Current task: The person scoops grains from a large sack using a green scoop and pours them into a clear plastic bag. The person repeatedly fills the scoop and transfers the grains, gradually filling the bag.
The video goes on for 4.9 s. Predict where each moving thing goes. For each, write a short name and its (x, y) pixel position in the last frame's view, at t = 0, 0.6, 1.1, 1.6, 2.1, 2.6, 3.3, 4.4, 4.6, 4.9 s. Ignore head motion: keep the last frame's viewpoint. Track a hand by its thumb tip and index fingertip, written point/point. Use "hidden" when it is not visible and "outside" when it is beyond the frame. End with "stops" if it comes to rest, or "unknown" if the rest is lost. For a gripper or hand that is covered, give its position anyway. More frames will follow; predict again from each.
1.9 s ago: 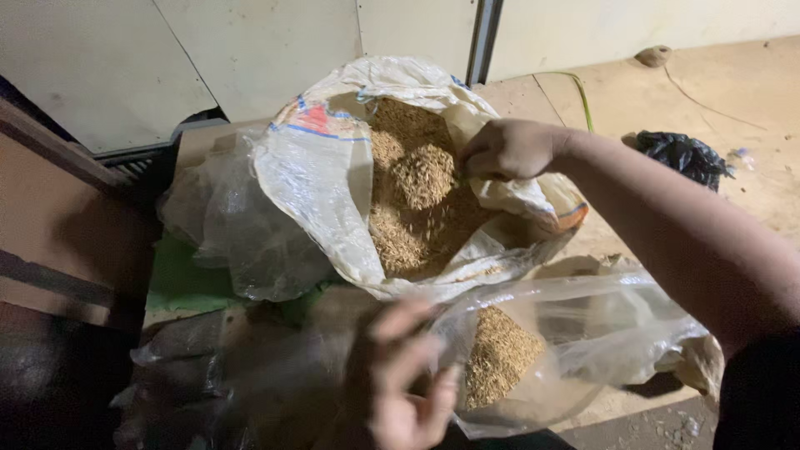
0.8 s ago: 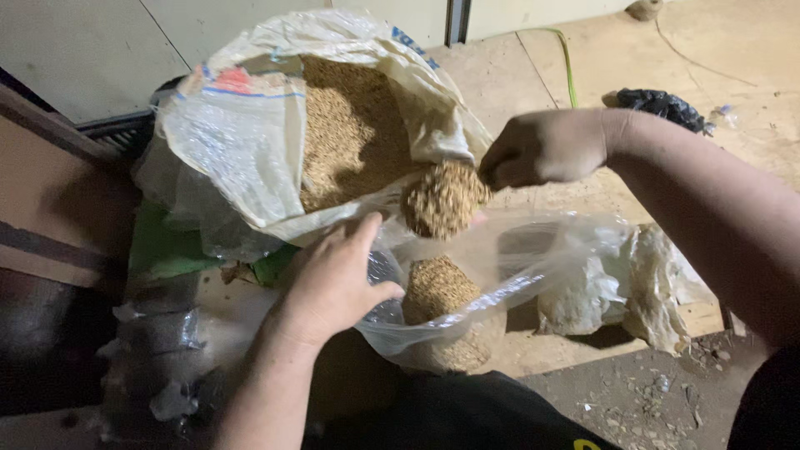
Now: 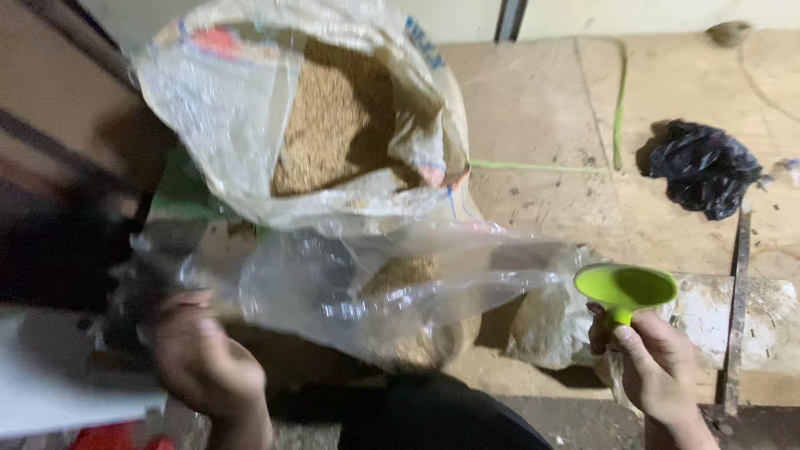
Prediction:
green plastic scoop: (624, 297) (589, 273) (608, 253) (572, 285) (519, 185) (416, 163) (403, 190) (379, 175) (374, 195) (353, 155)
clear plastic bag with grains: (400, 294) (395, 298) (383, 294) (376, 302) (355, 310) (369, 310) stops
large white woven grain sack: (312, 115) (312, 115) (312, 115) (312, 115) (312, 115) (312, 115) (322, 143) (287, 123) (299, 136) (311, 136)
left hand: (204, 307)/(202, 293) (298, 334)/(287, 308) (259, 309)/(245, 308) (227, 361)/(232, 335) (222, 289)/(203, 286) (238, 242)/(208, 207) (301, 224)/(256, 163) (260, 216)/(218, 136) (273, 212)/(240, 143) (283, 220)/(255, 150)
right hand: (616, 329)/(599, 316) (561, 303)/(562, 290) (566, 291)/(571, 291) (530, 335)/(540, 295) (522, 253)/(531, 248) (453, 191)/(442, 166) (419, 171)/(423, 159) (400, 155)/(401, 166) (412, 204)/(409, 195) (381, 176)/(370, 167)

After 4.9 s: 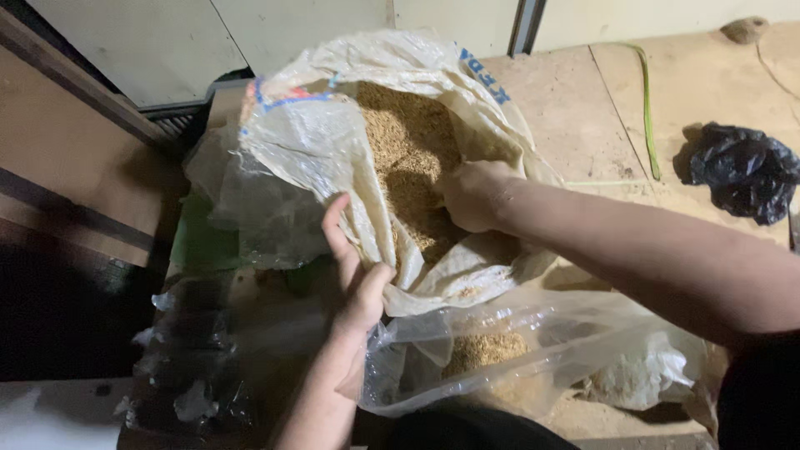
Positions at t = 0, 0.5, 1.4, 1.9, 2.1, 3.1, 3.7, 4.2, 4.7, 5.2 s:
green plastic scoop: (428, 185) (412, 171) (436, 132) (512, 217) (519, 275) (713, 429) outside (657, 427) (586, 306) (431, 214)
clear plastic bag with grains: (490, 355) (490, 355) (490, 344) (490, 349) (492, 351) (468, 347) stops
large white woven grain sack: (400, 172) (389, 171) (388, 150) stops
left hand: (383, 269)/(345, 195) (376, 268)/(332, 195) (454, 333)/(448, 277) (446, 315)/(430, 257) (445, 307)/(435, 248) (280, 414)/(297, 414) (267, 424)/(304, 426) (275, 427)/(315, 424) (262, 390)/(286, 394) (334, 269)/(329, 247)
right hand: (464, 205)/(443, 195) (427, 181)/(422, 173) (491, 142)/(471, 127) (570, 226)/(540, 211) (573, 280)/(550, 262) (630, 371)/(629, 368) (630, 434)/(642, 437) (590, 428)/(583, 414) (635, 375)/(634, 323) (467, 222)/(459, 215)

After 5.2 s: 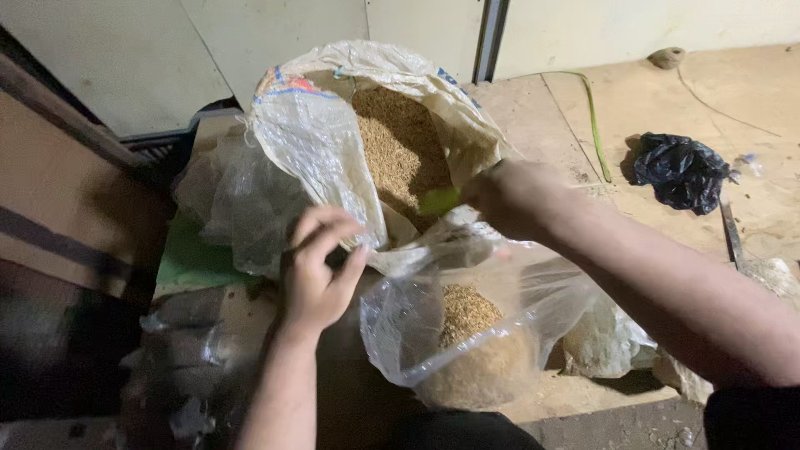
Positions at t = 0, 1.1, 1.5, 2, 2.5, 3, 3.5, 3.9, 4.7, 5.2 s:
green plastic scoop: (444, 200) (404, 184) (415, 156) (465, 149) (502, 168) (522, 226) (526, 241) (493, 175) (469, 209) (424, 205)
clear plastic bag with grains: (469, 328) (469, 328) (469, 328) (489, 334) (485, 330) (478, 327) (481, 329) (471, 340) stops
large white woven grain sack: (388, 156) (403, 174) (401, 164) (401, 164) (401, 164) (401, 164) (401, 164) (401, 164) (408, 169) (407, 164)
left hand: (365, 247)/(360, 228) (368, 242)/(345, 190) (373, 295)/(362, 247) (465, 326)/(471, 277) (465, 301)/(442, 230) (467, 306)/(428, 229) (487, 379)/(457, 262) (391, 258)/(325, 212) (403, 274)/(341, 201) (374, 290)/(354, 215)
right hand: (477, 203)/(467, 201) (412, 192)/(407, 182) (446, 166)/(438, 159) (501, 155)/(492, 147) (550, 170)/(530, 165) (574, 220)/(545, 215) (599, 235)/(578, 219) (553, 190)/(517, 170) (506, 221)/(508, 226) (447, 212)/(444, 205)

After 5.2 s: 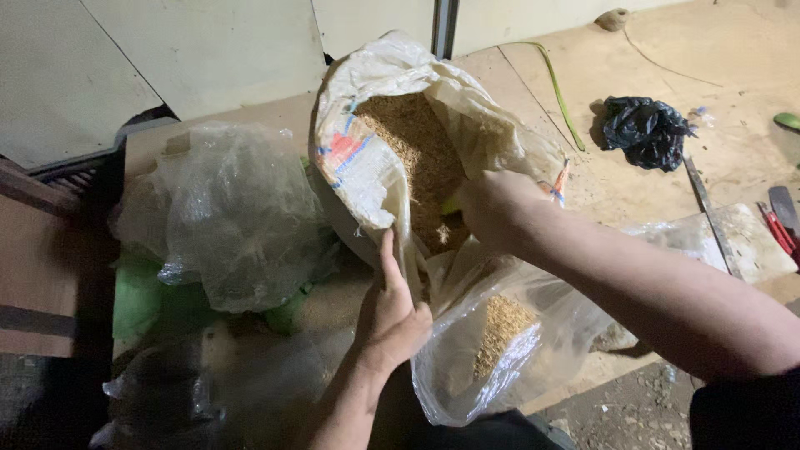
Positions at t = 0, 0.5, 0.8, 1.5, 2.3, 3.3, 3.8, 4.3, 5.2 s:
green plastic scoop: (451, 205) (424, 182) (426, 182) (458, 137) (565, 203) (665, 285) (671, 285) (667, 302) (554, 204)
clear plastic bag with grains: (506, 344) (506, 344) (506, 344) (539, 327) (515, 322) (527, 327) (521, 341) stops
left hand: (416, 307)/(381, 228) (415, 301)/(385, 225) (418, 296)/(380, 220) (519, 350)/(523, 339) (517, 316)/(476, 242) (480, 437)/(458, 400) (452, 430)/(436, 413) (431, 439)/(415, 422) (402, 323)/(390, 306)
right hand: (480, 211)/(472, 202) (449, 199)/(430, 186) (437, 191)/(435, 182) (507, 161)/(499, 149) (631, 219)/(608, 204) (680, 333)/(684, 323) (653, 335)/(651, 329) (650, 350)/(652, 347) (621, 239)/(604, 216)

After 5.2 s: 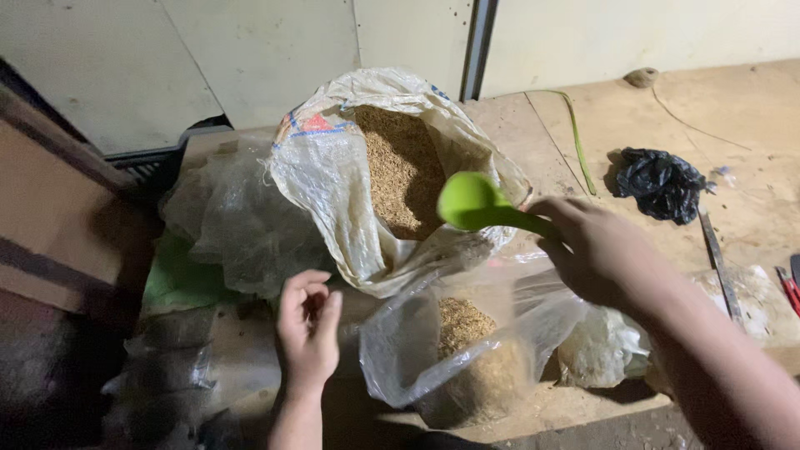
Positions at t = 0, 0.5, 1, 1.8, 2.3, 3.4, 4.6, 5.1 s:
green plastic scoop: (485, 207) (446, 221) (414, 200) (393, 192) (389, 177) (469, 181) (532, 199) (428, 146)
left hand: (339, 296)/(331, 281) (382, 262)/(378, 241) (380, 243)/(383, 238) (377, 241)/(379, 234) (367, 253)/(363, 234) (436, 308)/(432, 255) (366, 312)/(371, 268) (359, 214)/(364, 204)
right hand: (538, 240)/(529, 221) (473, 213)/(475, 217) (431, 215)/(422, 198) (406, 194)/(406, 189) (399, 179)/(404, 172) (516, 191)/(511, 183) (593, 216)/(579, 190) (459, 145)/(467, 152)

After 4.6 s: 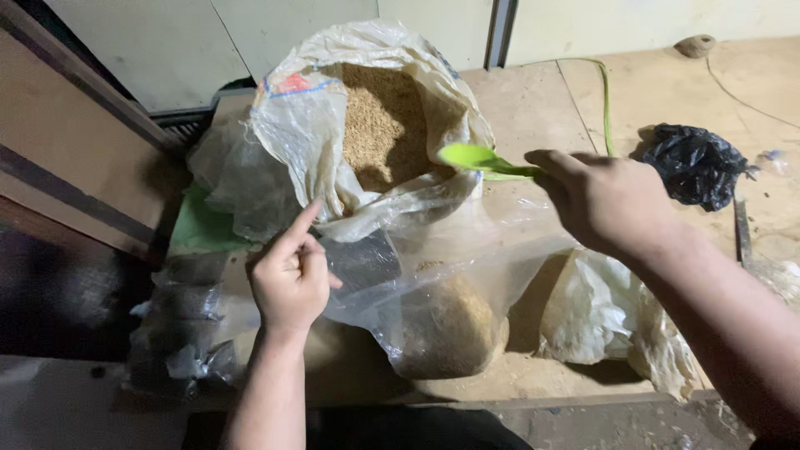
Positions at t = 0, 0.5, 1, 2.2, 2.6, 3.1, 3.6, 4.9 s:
green plastic scoop: (485, 161) (407, 108) hidden (385, 145) (391, 157) (400, 119) (413, 135) (597, 278)
large white woven grain sack: (372, 127) (366, 139) (377, 150) (385, 146) (377, 144) (374, 135) stops
left hand: (313, 249)/(319, 209) (327, 165)/(333, 156) (355, 171)/(334, 112) (358, 175)/(342, 116) (353, 165)/(332, 108) (356, 197)/(362, 191) (378, 253)/(397, 211) (247, 303)/(255, 300)
right hand: (539, 181)/(533, 156) (435, 109)/(447, 117) (408, 104)/(415, 93) (399, 150)/(409, 155) (413, 156)/(419, 156) (426, 117)/(428, 123) (440, 130)/(438, 136) (601, 310)/(591, 301)

